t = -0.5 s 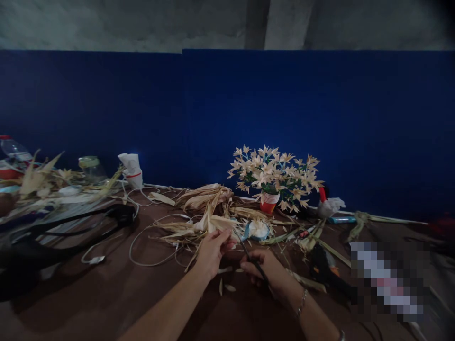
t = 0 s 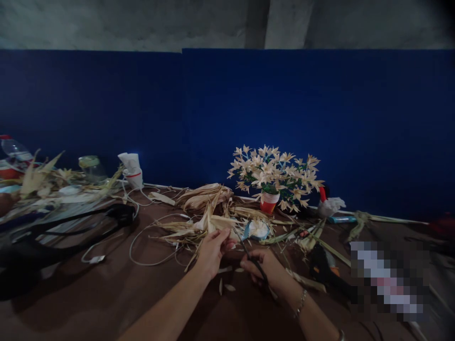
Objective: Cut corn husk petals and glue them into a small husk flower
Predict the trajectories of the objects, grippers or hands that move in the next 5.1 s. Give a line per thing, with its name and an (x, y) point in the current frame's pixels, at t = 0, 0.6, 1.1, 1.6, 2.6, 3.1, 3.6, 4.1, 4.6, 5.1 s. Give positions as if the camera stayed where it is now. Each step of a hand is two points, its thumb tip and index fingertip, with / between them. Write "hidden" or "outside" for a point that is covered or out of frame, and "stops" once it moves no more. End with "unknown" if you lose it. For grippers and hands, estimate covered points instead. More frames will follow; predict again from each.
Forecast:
black scissors: (251, 259) (251, 259) (251, 260) (253, 262) (254, 266) (254, 269) (253, 268) (254, 267) (253, 264) (254, 263)
right hand: (239, 262)/(243, 267) (239, 264)/(244, 268) (241, 266)/(245, 271) (243, 270)/(248, 275) (247, 276)/(248, 278) (245, 277)/(247, 278) (245, 277)/(248, 279) (246, 277)/(249, 278) (245, 274)/(248, 275) (244, 271)/(247, 272)

